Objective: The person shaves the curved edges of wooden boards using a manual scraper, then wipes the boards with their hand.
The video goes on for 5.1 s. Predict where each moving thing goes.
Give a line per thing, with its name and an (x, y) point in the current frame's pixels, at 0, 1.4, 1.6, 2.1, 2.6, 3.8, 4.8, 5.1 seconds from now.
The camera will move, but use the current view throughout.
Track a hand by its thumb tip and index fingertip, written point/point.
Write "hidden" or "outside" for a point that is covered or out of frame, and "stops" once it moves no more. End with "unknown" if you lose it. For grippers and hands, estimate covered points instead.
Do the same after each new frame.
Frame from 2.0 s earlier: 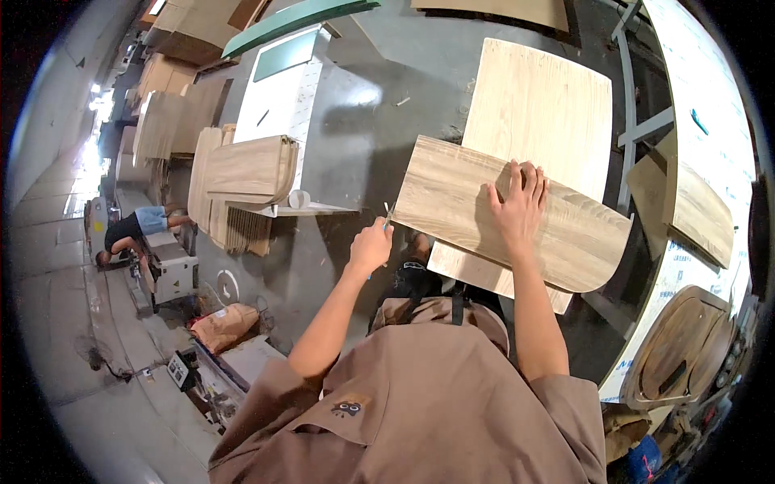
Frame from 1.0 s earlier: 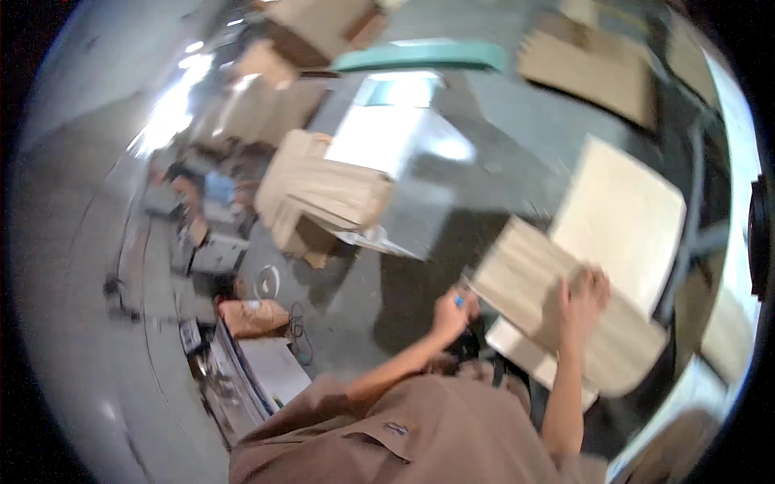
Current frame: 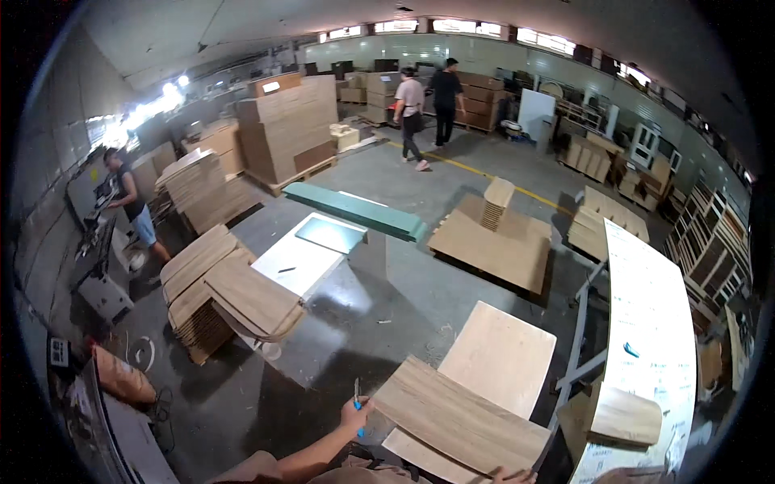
wood-grain board with one rounded corner: (458, 420) (472, 404) (464, 402) (462, 397) (460, 391) (458, 396) (466, 397) (471, 384)
blue-handled scraper knife: (357, 404) (378, 361) (380, 359) (375, 378) (368, 411) (368, 428) stops
left hand: (374, 402)/(370, 401) (399, 365)/(388, 360) (388, 364)/(385, 362) (384, 381)/(379, 386) (381, 416)/(378, 411) (381, 430)/(372, 429) (386, 431)/(380, 428) (385, 420)/(384, 415)
right hand: (504, 465)/(532, 468) (490, 431)/(516, 430) (451, 430)/(480, 430) (454, 422)/(486, 423) (461, 403)/(489, 397) (516, 213)/(527, 210) (661, 264)/(667, 273) (541, 381)/(547, 377)

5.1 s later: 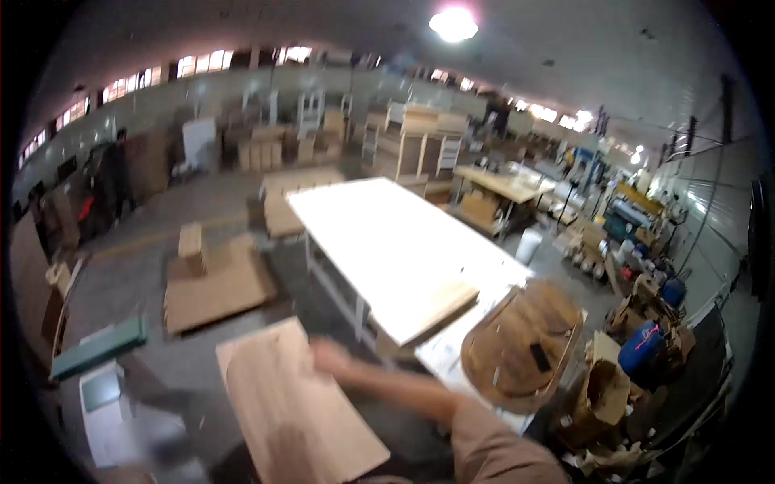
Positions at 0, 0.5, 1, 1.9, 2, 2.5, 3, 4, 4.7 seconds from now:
wood-grain board with one rounded corner: (269, 409) (261, 398) (273, 426) (267, 433) (264, 439) (270, 441) (273, 444) (260, 426) (268, 436)
right hand: (296, 361)/(299, 352) (299, 459)/(295, 430) (299, 451)/(296, 425) (294, 446)/(294, 420) (284, 442)/(285, 417) (276, 441)/(280, 415) stops

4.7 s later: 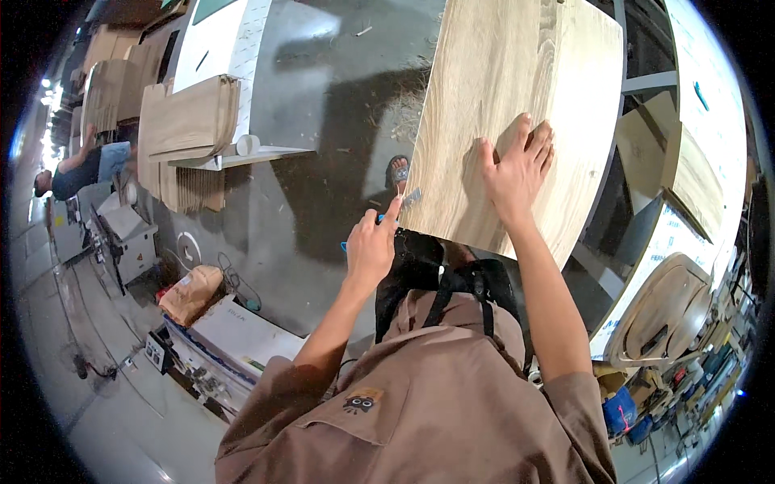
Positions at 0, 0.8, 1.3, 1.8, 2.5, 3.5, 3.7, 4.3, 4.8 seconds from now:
wood-grain board with one rounded corner: (484, 121) (482, 115) (486, 96) (492, 98) (464, 122) (481, 134) (468, 129) (464, 116) (467, 119)
blue-handled scraper knife: (381, 219) (394, 139) (428, 2) (422, 29) (416, 184) (376, 103) (366, 98) (352, 92) (366, 47)
left hand: (393, 224)/(397, 197) (402, 147)/(413, 120) (438, 7)/outside (437, 36)/(426, 10) (433, 191)/(420, 179) (381, 111)/(376, 88) (372, 101)/(373, 79) (364, 96)/(370, 76) (375, 57)/(394, 42)
right hand: (484, 141)/(529, 115) (484, 144)/(529, 119) (484, 149)/(528, 122) (481, 153)/(527, 124) (499, 140)/(516, 123) (480, 112)/(517, 89) (478, 116)/(513, 92) (477, 118)/(511, 95) (472, 121)/(506, 99)

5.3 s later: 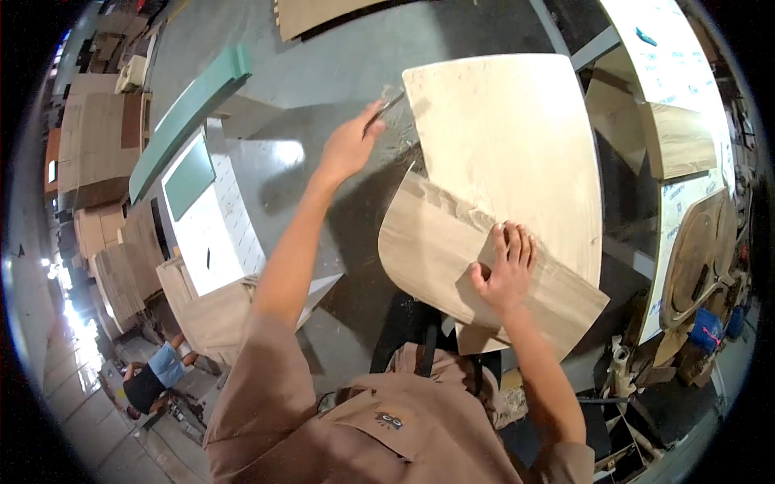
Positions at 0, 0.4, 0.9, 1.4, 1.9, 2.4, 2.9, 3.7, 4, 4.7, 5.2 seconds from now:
wood-grain board with one rounded corner: (484, 260) (492, 270) (497, 278) (527, 280) (526, 284) (524, 282) (528, 289) (518, 298) stops
blue-handled scraper knife: (374, 117) (376, 247) (378, 288) (389, 279) (390, 275) (390, 274) (374, 281) (373, 268) (376, 285) (383, 285) (394, 293)
left hand: (385, 133)/(381, 110) (393, 244)/(383, 231) (388, 282)/(382, 274) (406, 283)/(386, 257) (407, 279)/(398, 259) (411, 276)/(405, 261) (381, 286)/(374, 270) (372, 277)/(372, 267) (390, 289)/(390, 278) (388, 290)/(381, 287) (406, 289)/(397, 278)
right hand: (482, 261)/(500, 226) (473, 263)/(497, 224) (568, 275)/(603, 261) (596, 250)/(622, 232) (599, 248)/(624, 233) (496, 274)/(525, 244) (482, 287)/(504, 256) stops

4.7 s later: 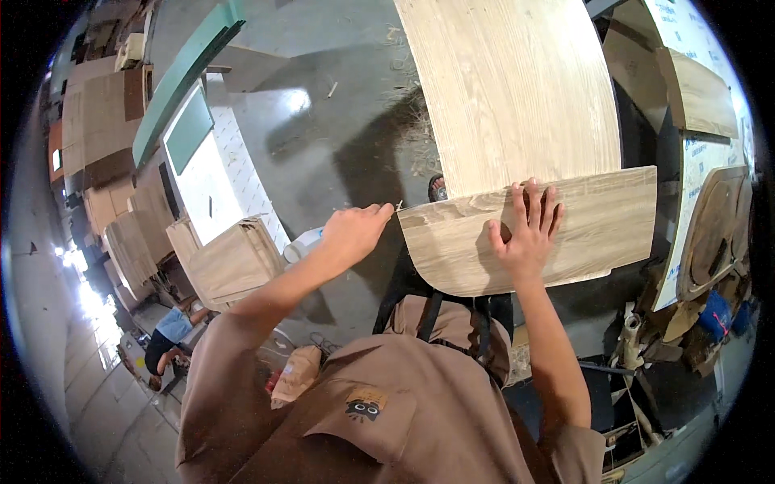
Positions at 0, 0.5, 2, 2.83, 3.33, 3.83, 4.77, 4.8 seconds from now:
wood-grain board with one rounded corner: (530, 230) (533, 227) (545, 212) (538, 205) (505, 185) (451, 172) stops
blue-handled scraper knife: (380, 214) (393, 224) (429, 270) (421, 174) (411, 138) (412, 225) (383, 236) (385, 235)
left hand: (385, 220)/(379, 216) (405, 218)/(397, 208) (437, 261)/(442, 260) (433, 170)/(424, 167) (424, 135)/(406, 122) (427, 225)/(410, 203) (395, 231)/(390, 215) (383, 233)/(384, 218)
right hand: (496, 218)/(517, 184) (495, 218)/(517, 183) (623, 231)/(650, 213) (576, 306)/(581, 288) (490, 306)/(488, 289) (486, 259)/(511, 229) (470, 199)/(497, 165) (464, 190)/(490, 152)

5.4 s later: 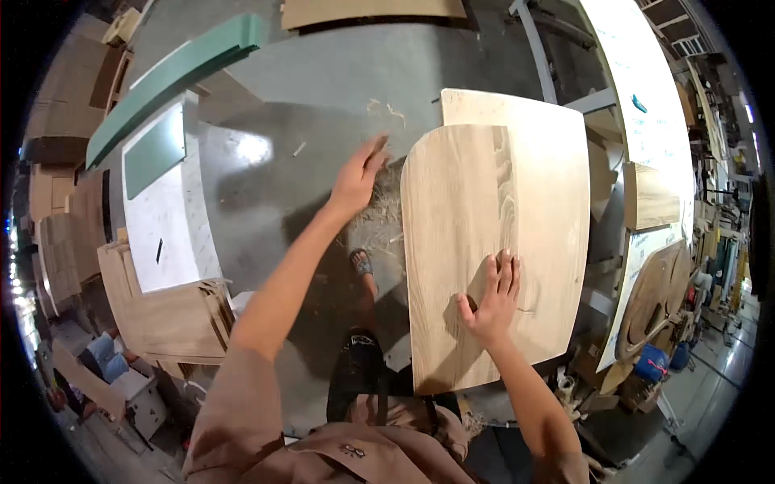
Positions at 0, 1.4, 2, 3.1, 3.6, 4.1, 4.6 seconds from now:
wood-grain board with one rounded corner: (460, 254) (450, 281) (451, 278) (435, 273) (447, 258) (447, 270) (464, 304)
blue-handled scraper knife: (373, 155) (365, 314) (350, 164) (386, 376) (389, 270) (356, 217) (339, 311)
left hand: (381, 156)/(386, 137) (364, 316)/(364, 287) (394, 177)/(416, 153) (406, 377)/(388, 356) (417, 281)/(402, 255) (383, 230)/(370, 213) (349, 304)/(350, 303)
right hand: (462, 290)/(494, 255) (458, 279)/(484, 249) (460, 283)/(486, 251) (460, 294)/(478, 269) (474, 392)/(470, 387) (449, 384)/(437, 383) (535, 353)/(529, 349)

